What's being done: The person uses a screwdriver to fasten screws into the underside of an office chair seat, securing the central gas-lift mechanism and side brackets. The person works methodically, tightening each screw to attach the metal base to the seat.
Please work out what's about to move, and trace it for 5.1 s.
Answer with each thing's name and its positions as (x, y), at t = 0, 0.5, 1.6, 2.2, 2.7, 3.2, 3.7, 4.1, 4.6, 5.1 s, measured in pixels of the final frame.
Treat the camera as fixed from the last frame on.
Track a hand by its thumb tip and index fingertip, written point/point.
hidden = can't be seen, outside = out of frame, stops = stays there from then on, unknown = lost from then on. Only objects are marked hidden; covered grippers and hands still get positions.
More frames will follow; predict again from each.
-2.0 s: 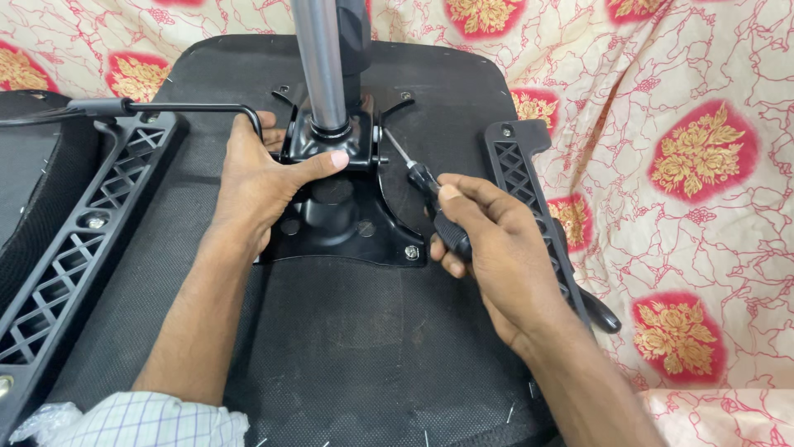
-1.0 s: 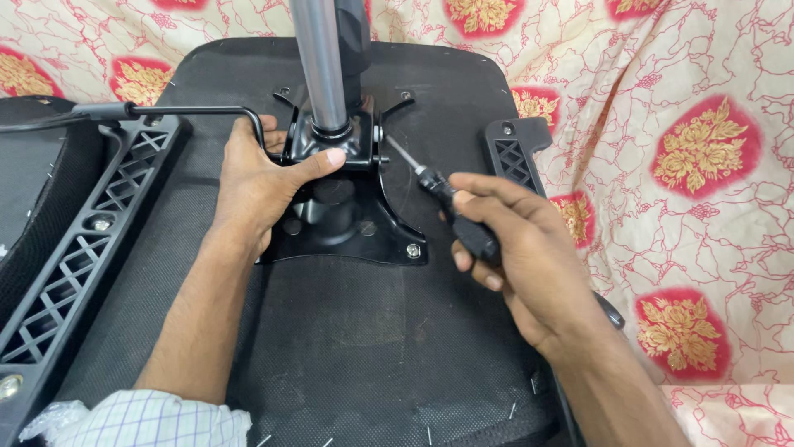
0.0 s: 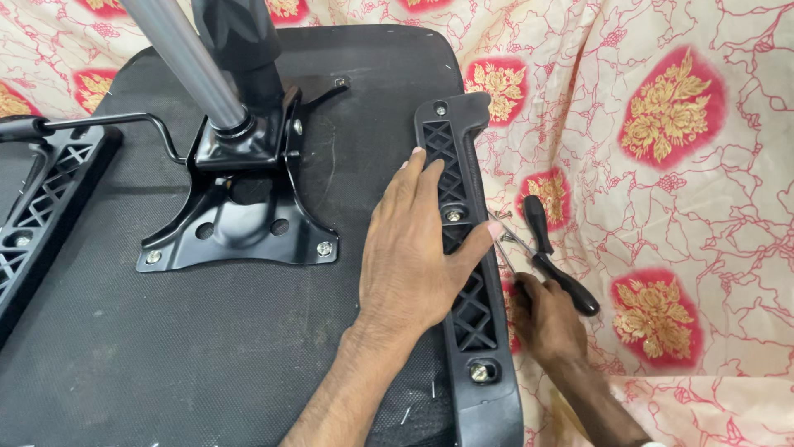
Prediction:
black-handled screwdriver: (519, 288) (533, 346) stops
left hand: (492, 230)/(431, 164) (493, 243)/(439, 176) (480, 245)/(443, 187) (481, 244)/(447, 191) (479, 244)/(446, 191) (476, 243)/(447, 189) (462, 244)/(436, 192) (460, 247)/(435, 195) (463, 248)/(436, 196) (432, 221)/(415, 178)
right hand: (519, 303)/(521, 275) (507, 253)/(509, 231) (522, 247)/(522, 244) (512, 258)/(515, 246) (528, 260)/(528, 250) (550, 186)/(551, 177) (544, 259)/(545, 257) (546, 272)/(542, 271) (534, 275)/(535, 261) (558, 177)/(564, 177)

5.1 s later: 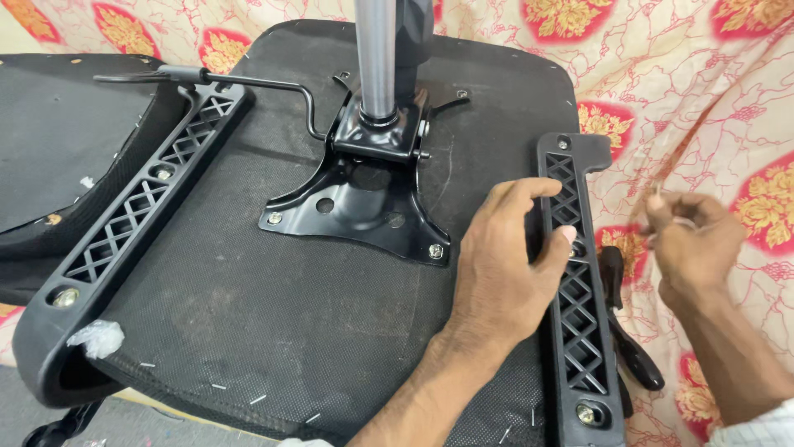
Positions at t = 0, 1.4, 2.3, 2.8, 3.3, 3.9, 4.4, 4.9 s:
black-handled screwdriver: (623, 392) (627, 366) outside outside outside outside outside outside
small silver screw: (655, 187) (352, 49) (341, 41) (338, 39) (340, 46) (343, 49) stops
left hand: (570, 232)/(552, 186) (367, 65)/(358, 58) (324, 41)/(316, 25) (338, 51)/(331, 40) (341, 63)/(332, 45) (345, 67)/(336, 47) (345, 70)/(336, 52) (347, 72)/(338, 54)
right hand: (651, 194)/(655, 195) (609, 368)/(621, 348) outside outside outside outside outside outside

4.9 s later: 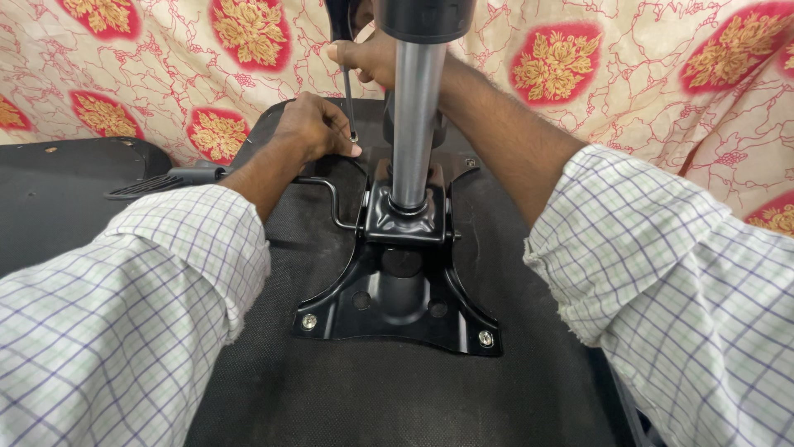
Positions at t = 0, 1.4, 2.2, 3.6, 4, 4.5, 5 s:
left hand: (356, 156)/(346, 140) (357, 145)/(356, 126) (359, 127)/(350, 121) (365, 121)/(344, 123) (362, 121)/(346, 121) (354, 117)/(350, 116) (362, 116)/(344, 121)
right hand: (331, 46)/(355, 46) (312, 53)/(357, 5) (333, 41)/(356, 62) (328, 41)/(353, 44) (324, 44)/(353, 44) (346, 51)/(356, 53) (337, 57)/(357, 52)

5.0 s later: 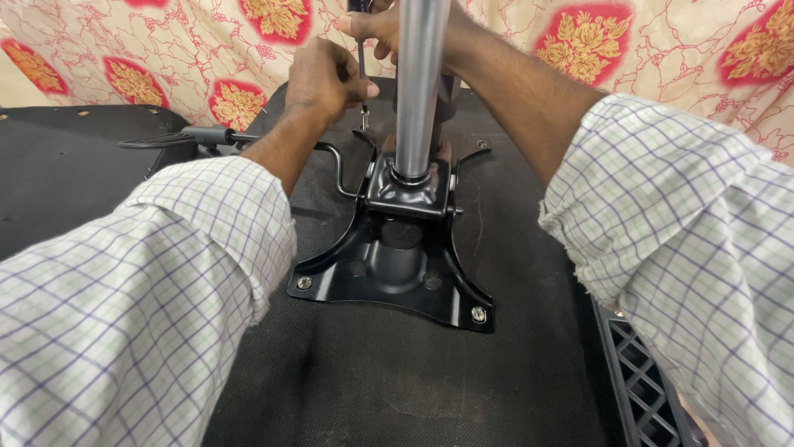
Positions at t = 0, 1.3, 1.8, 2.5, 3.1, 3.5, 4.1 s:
black-handled screwdriver: (360, 22) (355, 25) (360, 25) (361, 26) (349, 34) (362, 39) (363, 33)

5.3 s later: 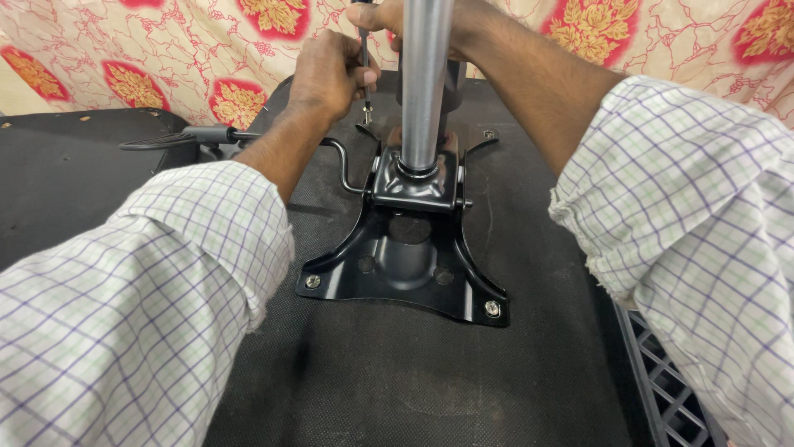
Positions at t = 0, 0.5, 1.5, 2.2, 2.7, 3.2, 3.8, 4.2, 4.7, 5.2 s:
black-handled screwdriver: (362, 27) (367, 28) (361, 36) (366, 49) (364, 45) (367, 45) (364, 44) (363, 43) (362, 40) (358, 16)
left hand: (368, 72)/(371, 75) (382, 87)/(358, 85) (374, 85)/(367, 87) (380, 119)/(359, 106) (373, 118)/(365, 109) (375, 117)/(361, 107) (371, 117)/(369, 106) (376, 118)/(362, 106) (386, 112)/(364, 106) (382, 69)/(356, 58)
right hand: (357, 14)/(373, 28) (354, 21)/(371, 28) (356, 14)/(371, 31) (355, 34)/(380, 35) (378, 38)/(371, 23) (357, 26)/(368, 25) (352, 18)/(368, 35) (359, 21)/(364, 34) (353, 15)/(370, 38) (333, 14)/(359, 15)

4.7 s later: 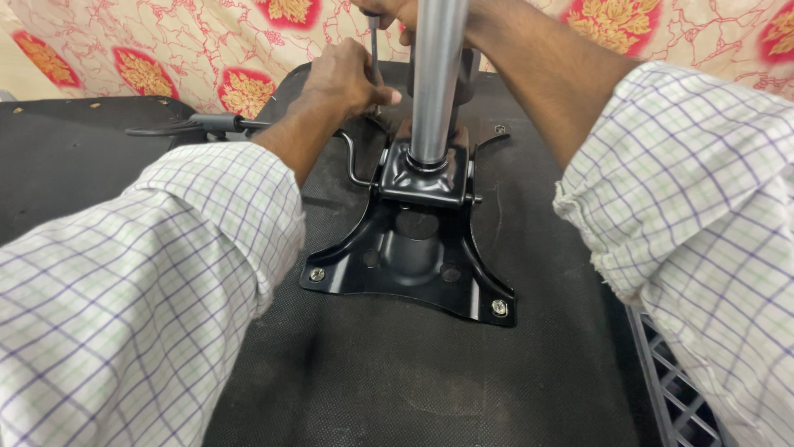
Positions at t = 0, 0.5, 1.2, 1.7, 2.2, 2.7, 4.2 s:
black-handled screwdriver: (373, 25) outside outside (369, 8) (371, 2) (375, 7) (377, 7)
left hand: (395, 101)/(373, 94) (393, 55)/(367, 43) (395, 60)/(362, 57) (382, 61)/(368, 62) (391, 75)/(369, 67) stops
right hand: outside/(381, 23) outside (359, 3)/outside (366, 7)/(393, 2) (364, 11)/outside (376, 15)/(399, 25) (371, 14)/(389, 22)

